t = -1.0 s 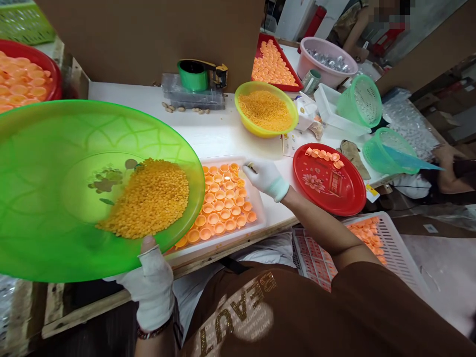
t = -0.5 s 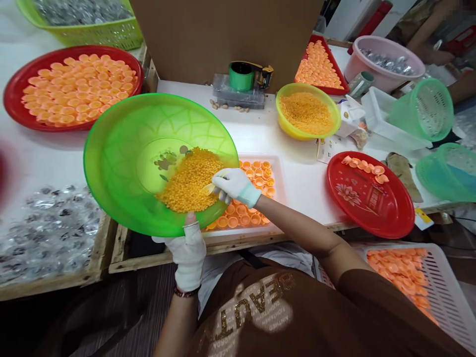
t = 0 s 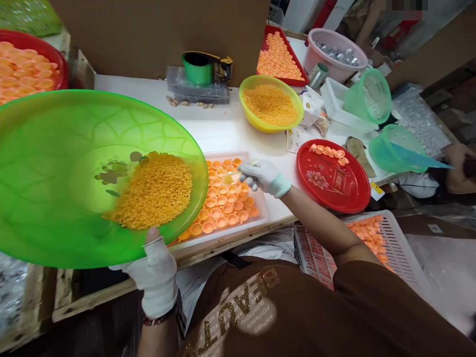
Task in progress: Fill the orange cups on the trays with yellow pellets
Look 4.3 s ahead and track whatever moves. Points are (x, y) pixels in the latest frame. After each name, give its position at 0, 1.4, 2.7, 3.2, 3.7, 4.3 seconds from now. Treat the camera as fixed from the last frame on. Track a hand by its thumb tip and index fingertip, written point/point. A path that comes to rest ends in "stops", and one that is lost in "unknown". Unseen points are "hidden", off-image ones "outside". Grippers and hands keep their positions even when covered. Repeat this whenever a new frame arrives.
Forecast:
large green plastic basin: (97, 178) (98, 177) hidden (116, 172) (110, 173) (103, 174)
small pale plastic spoon: (236, 176) (203, 187) (186, 196) (260, 191) (229, 185) (187, 199)
right hand: (236, 166)/(238, 173) (206, 178)/(207, 186) (186, 188)/(186, 194) (259, 186)/(259, 192) (231, 180)/(228, 186) (191, 189)/(192, 196)

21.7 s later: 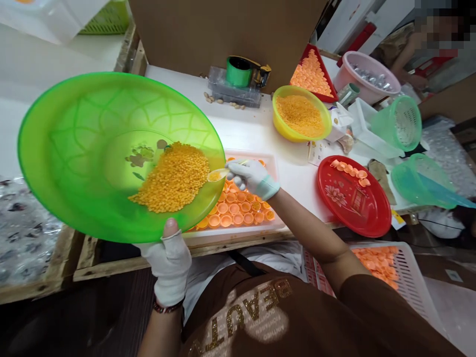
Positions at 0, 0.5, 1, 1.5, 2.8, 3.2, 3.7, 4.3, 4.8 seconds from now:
small pale plastic spoon: (224, 173) (250, 171) (192, 188) (247, 170) (253, 175) (241, 172) (193, 187) (251, 188) (220, 177)
left hand: (176, 219)/(161, 213) (176, 220)/(146, 206) (177, 221)/(162, 216) unknown
right hand: (226, 163)/(227, 169) (253, 172)/(250, 176) (194, 186)/(191, 189) (245, 166)/(244, 170) (253, 171)/(251, 173) (245, 170)/(239, 172) (193, 182)/(192, 185) (253, 187)/(251, 187) (220, 173)/(218, 177)

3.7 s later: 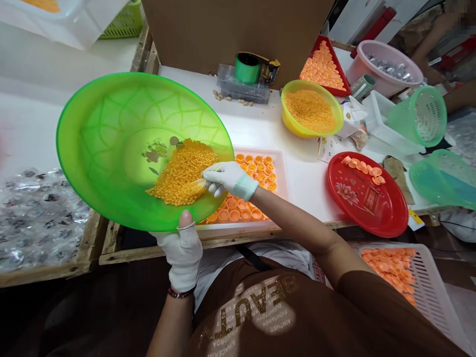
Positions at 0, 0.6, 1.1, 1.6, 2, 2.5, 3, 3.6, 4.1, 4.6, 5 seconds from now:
large green plastic basin: (147, 152) (146, 148) (142, 149) (142, 149) (151, 147) (144, 148) (144, 146) (160, 145) (144, 149) (159, 145) (167, 150)
small pale plastic spoon: (202, 181) (258, 183) (227, 172) (218, 178) (262, 192) (224, 177) (218, 184) (264, 202) (195, 186) (250, 191) (275, 206)
left hand: (189, 212)/(171, 209) (190, 210)/(160, 201) (190, 212)/(167, 206) (190, 211)/(162, 203) (192, 212)/(163, 200) (192, 212)/(162, 202) (193, 211)/(159, 203) (195, 213)/(156, 202) (194, 213)/(160, 205) (197, 214)/(155, 204) (199, 214)/(166, 200)
right hand: (202, 177)/(201, 179) (261, 182)/(258, 183) (228, 168)/(226, 172) (221, 170)/(220, 174) (266, 189)/(263, 191) (223, 174)/(219, 178) (219, 176)/(220, 179) (266, 205)/(263, 207) (197, 181)/(194, 183) (251, 182)/(251, 185) (279, 208)/(274, 210)

